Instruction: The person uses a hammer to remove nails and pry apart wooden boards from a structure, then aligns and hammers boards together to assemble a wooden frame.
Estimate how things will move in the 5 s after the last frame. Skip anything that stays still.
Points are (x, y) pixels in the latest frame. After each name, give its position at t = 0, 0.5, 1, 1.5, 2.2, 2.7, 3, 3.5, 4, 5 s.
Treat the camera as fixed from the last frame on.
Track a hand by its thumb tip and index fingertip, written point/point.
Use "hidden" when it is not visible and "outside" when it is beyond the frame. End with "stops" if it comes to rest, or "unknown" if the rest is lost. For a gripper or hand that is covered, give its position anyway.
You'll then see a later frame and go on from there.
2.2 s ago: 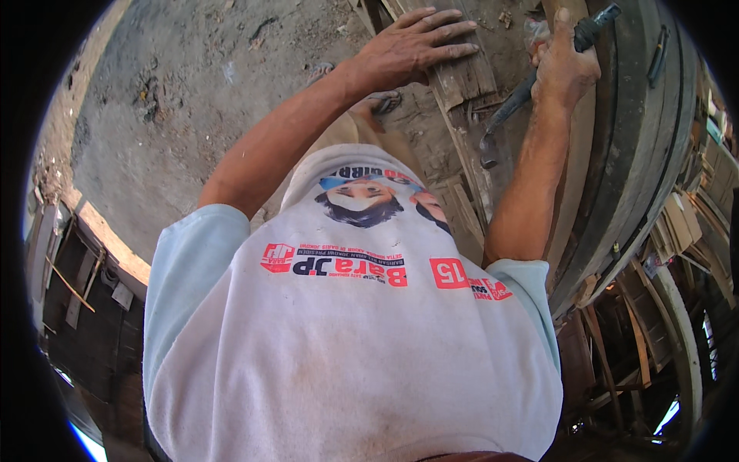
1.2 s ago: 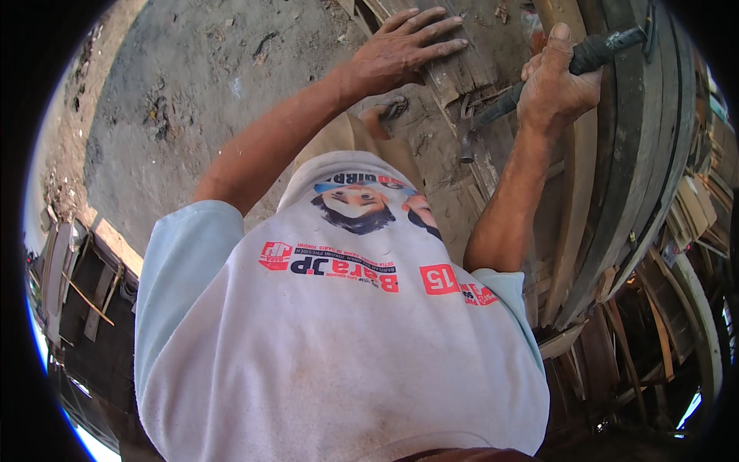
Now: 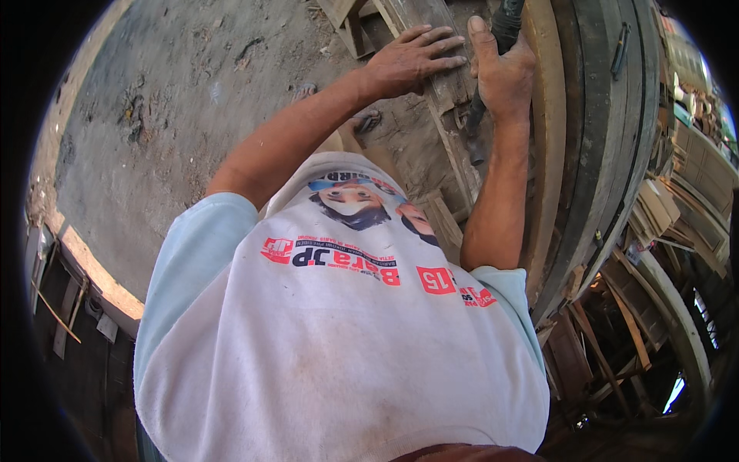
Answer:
claw hammer with dark wrapped handle: (491, 69) (429, 102) (440, 100) (535, 120) (496, 77) (520, 90) (520, 97) (525, 106) (537, 125) (538, 140)
left hand: (420, 87)/(464, 62) (435, 83)/(459, 60) (440, 85)/(464, 64) (437, 95)/(464, 66) (457, 132)/(470, 163) (466, 121)/(487, 149) (462, 122)/(484, 151) (461, 124)/(478, 149) (463, 127)/(466, 156) (470, 131)/(453, 153)
right hand: (470, 28)/(469, 44) (388, 75)/(406, 67) (403, 75)/(430, 66) (540, 79)/(531, 97) (489, 22)/(500, 45) (532, 34)/(523, 57) (532, 40)/(522, 64) (536, 64)/(529, 86) (554, 96)/(553, 115) (578, 132)/(571, 143)

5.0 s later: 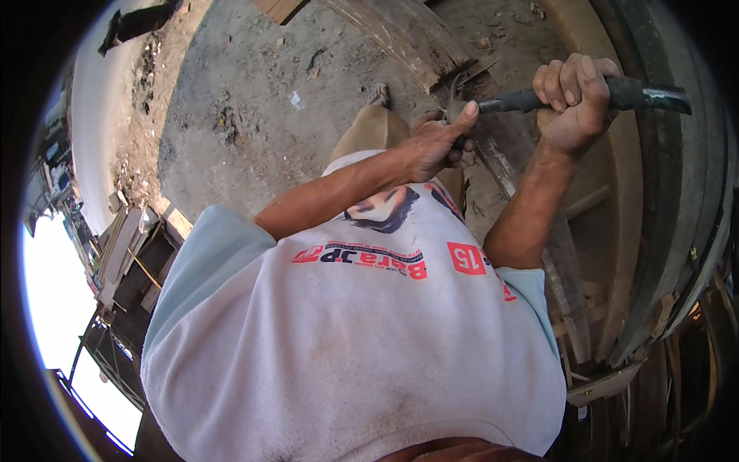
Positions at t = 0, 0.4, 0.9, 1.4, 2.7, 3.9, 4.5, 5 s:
claw hammer with dark wrapped handle: (552, 98) (557, 89) (550, 89) (599, 140) (511, 174) (624, 98) (568, 41) (574, 47)
left hand: (472, 105)/(467, 136) (462, 101)/(468, 134) (471, 119)/(485, 157) (423, 97)/(418, 71) (415, 73)/(439, 10) stops
right hand: (587, 63)/(589, 87) (591, 54)/(590, 86) (565, 23)/(574, 65) (653, 147)/(635, 153) (502, 183)/(501, 189) (662, 88)/(640, 71) (617, 16)/(603, 22) (625, 22)/(610, 28)

